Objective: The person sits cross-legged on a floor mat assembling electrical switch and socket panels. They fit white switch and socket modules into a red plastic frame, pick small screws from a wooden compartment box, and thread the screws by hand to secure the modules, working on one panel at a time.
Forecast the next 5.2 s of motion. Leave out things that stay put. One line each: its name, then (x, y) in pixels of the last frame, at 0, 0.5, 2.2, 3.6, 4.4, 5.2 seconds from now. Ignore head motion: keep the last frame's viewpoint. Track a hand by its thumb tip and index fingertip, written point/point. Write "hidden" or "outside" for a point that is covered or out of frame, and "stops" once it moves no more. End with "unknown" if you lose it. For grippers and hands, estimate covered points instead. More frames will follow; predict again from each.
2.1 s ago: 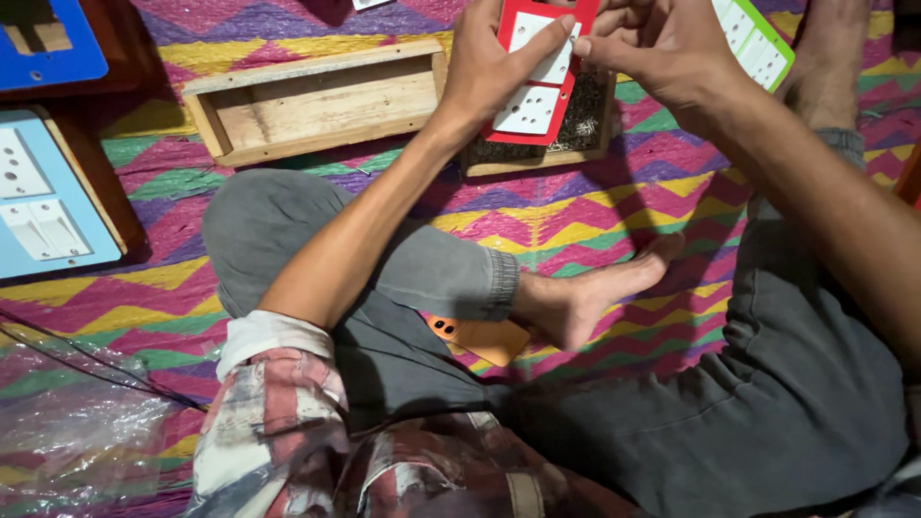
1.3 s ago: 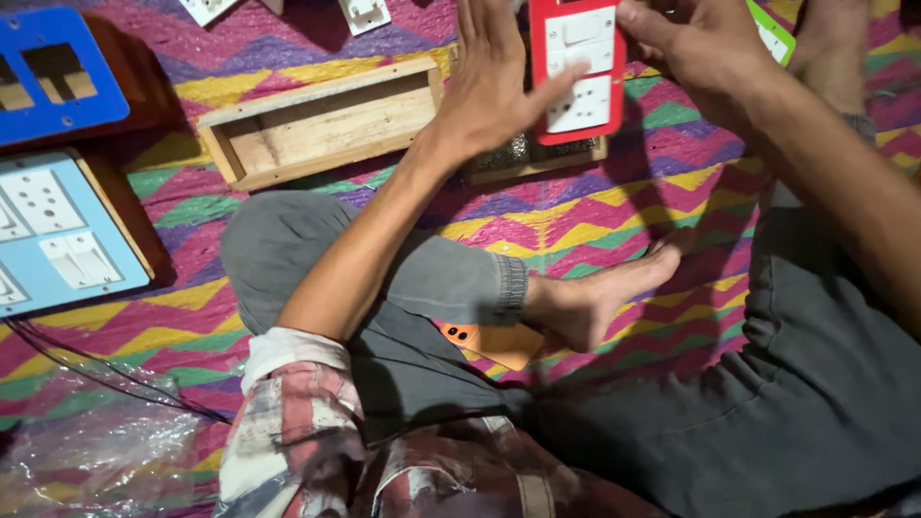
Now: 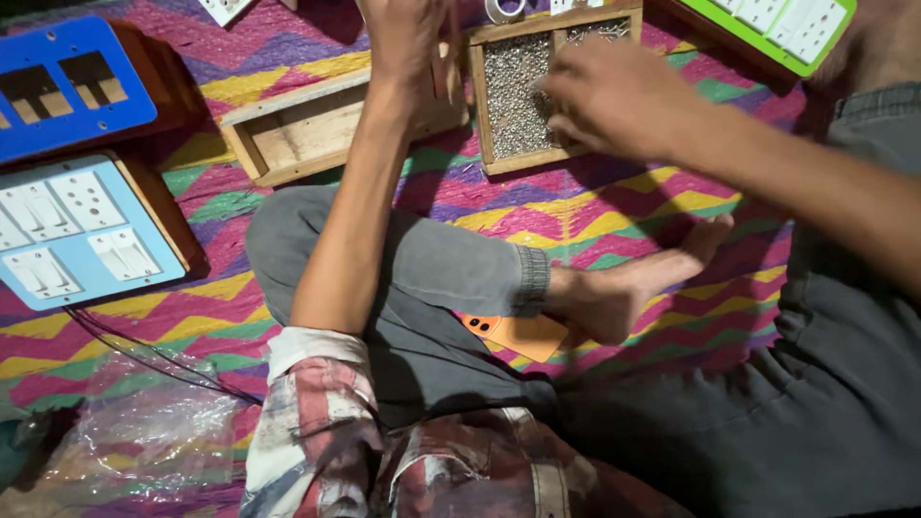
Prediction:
red plastic switch panel frame: (530, 42) (486, 41) (554, 51) (550, 36) (551, 37) (547, 30)
right hand: (554, 128)/(546, 86) (554, 139)/(549, 127) (629, 10)/outside (612, 4)/outside (607, 10)/outside outside

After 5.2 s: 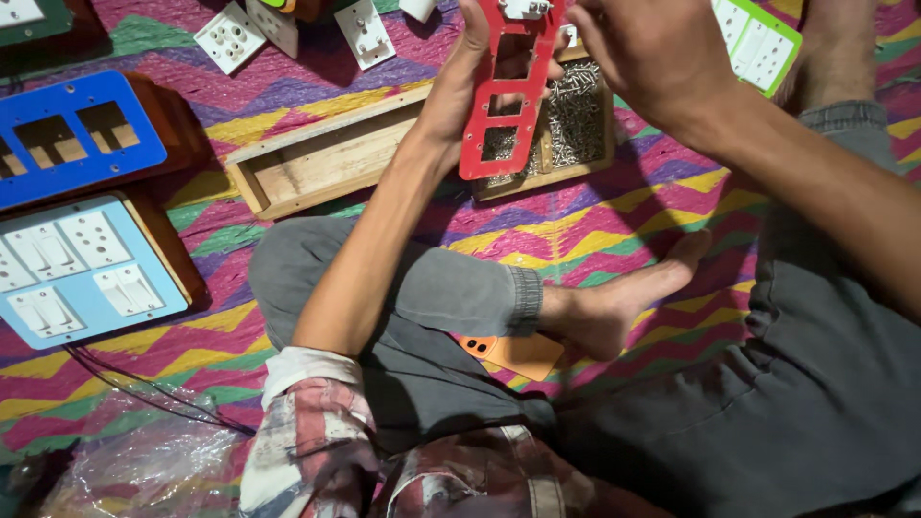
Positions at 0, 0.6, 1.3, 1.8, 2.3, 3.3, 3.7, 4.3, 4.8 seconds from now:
red plastic switch panel frame: (514, 60) (553, 69) (527, 52) (529, 86) (536, 99) (546, 108) (548, 113) (545, 113) (536, 105)
left hand: (465, 10)/(554, 33) (508, 58)/(574, 52) (491, 44)/(532, 32) (498, 67)/(538, 68) (499, 78)/(547, 75) (506, 81)/(557, 84) (508, 82)/(559, 91) (503, 80)/(561, 106) (485, 67)/(564, 86)
right hand: (580, 18)/(586, 4) (735, 39)/(750, 35) (561, 62)/(560, 50) (573, 84)/(582, 76) (569, 105)/(581, 93) (575, 109)/(587, 94) (571, 111)/(585, 97) (566, 112)/(581, 108) (553, 117)/(584, 103)

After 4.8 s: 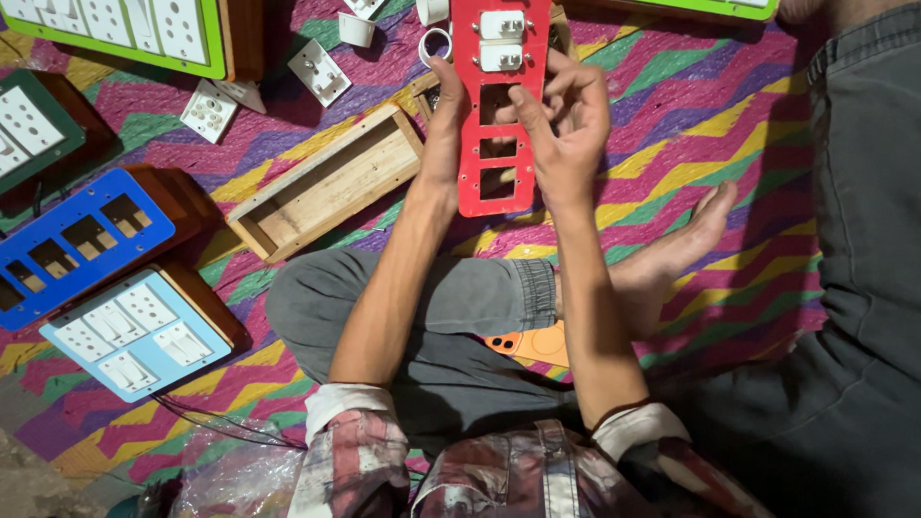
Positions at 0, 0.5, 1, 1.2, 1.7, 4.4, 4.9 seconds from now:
red plastic switch panel frame: (498, 83) (495, 74) (498, 66) (490, 59) (489, 59) (598, 109) (520, 82)
left hand: (431, 62)/(528, 55) (435, 67)/(513, 67) (432, 46)/(517, 46) (427, 39)/(516, 36) (423, 32)/(510, 34) unknown
right hand: (518, 92)/(548, 68) (513, 85)/(535, 57) (516, 77)/(537, 43) (510, 62)/(522, 35) (506, 64)/(521, 24) (654, 76)/(609, 70) unknown

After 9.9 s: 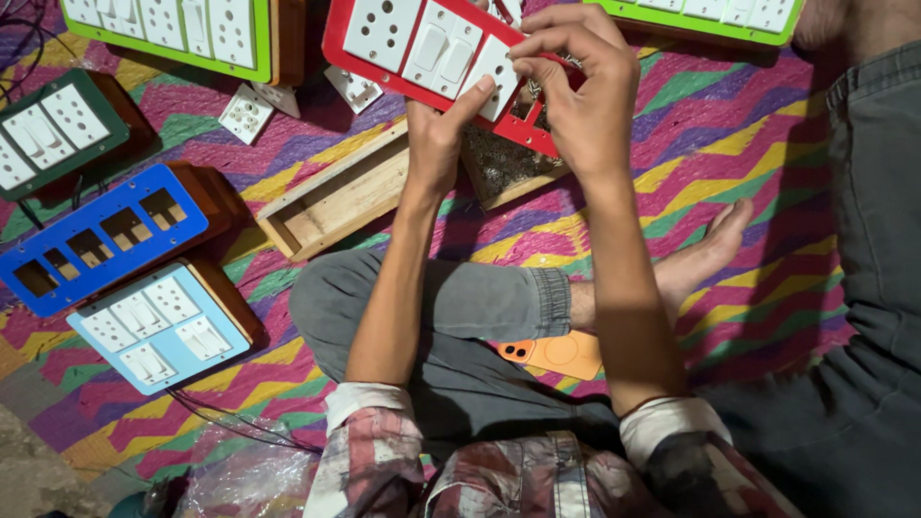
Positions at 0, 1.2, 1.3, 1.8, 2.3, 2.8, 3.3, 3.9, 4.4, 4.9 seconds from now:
red plastic switch panel frame: (468, 69) (565, 83) (561, 92) (441, 75) (416, 63) (435, 43) (470, 40) (527, 61) stops
white socket module: (494, 78) (563, 89) (562, 98) (486, 73) (409, 47) (438, 30) (469, 12) (530, 52) stops
left hand: (485, 86)/(485, 64) (566, 136)/(554, 71) (558, 142)/(559, 70) (443, 49)/(444, 35) (361, 41)/(405, 24) (382, 29)/(447, 13) (428, 34)/(488, 15) (488, 60)/(538, 53) (483, 64)/(531, 58) (482, 65)/(530, 62)
right hand: (520, 56)/(520, 46) (676, 26)/(655, 35) (672, 34)/(648, 48) (529, 133)/(526, 105) (496, 147)/(491, 137) (502, 161)/(500, 134) (549, 121)/(561, 114) (590, 84)/(604, 62) (556, 72)/(561, 53) (554, 70)/(562, 54)

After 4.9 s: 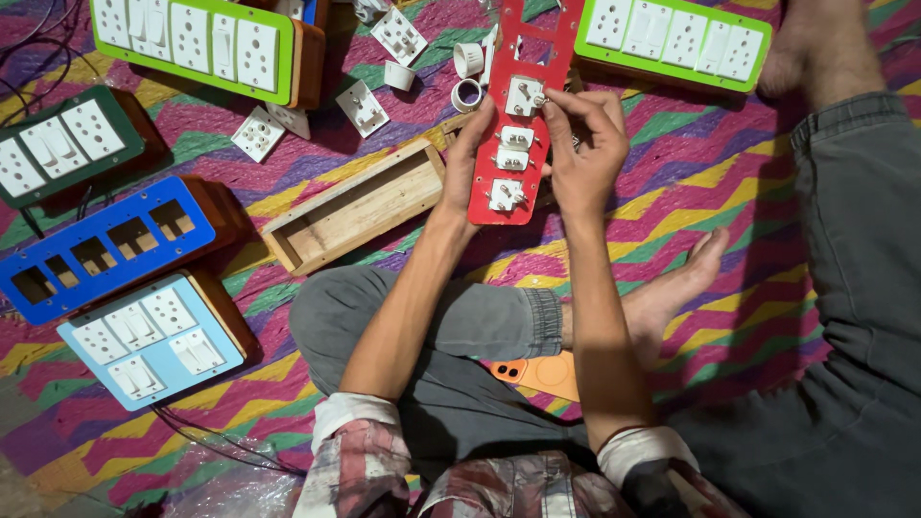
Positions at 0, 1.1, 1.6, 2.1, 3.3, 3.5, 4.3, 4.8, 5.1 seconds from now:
red plastic switch panel frame: (524, 105) (520, 103) (515, 101) (512, 101) (510, 103) (492, 99) (465, 98) (482, 101) (486, 102)
white socket module: (525, 96) (520, 93) (515, 92) (513, 91) (511, 93) (498, 89) (463, 85) (480, 93) (486, 95)
left hand: (481, 101)/(524, 100) (474, 100)/(524, 92) (470, 99)/(519, 88) (468, 100)/(514, 88) (465, 97)/(514, 89) (458, 100)/(509, 74) (471, 87)/(466, 73) (491, 96)/(480, 58) (498, 99)/(486, 59)
right hand: (547, 108)/(553, 94) (547, 116)/(549, 95) (536, 121)/(553, 100) (532, 124)/(551, 85) (531, 123)/(546, 105) (561, 136)/(555, 99) (558, 145)/(568, 120) (550, 146)/(557, 138) (551, 149)/(562, 141)

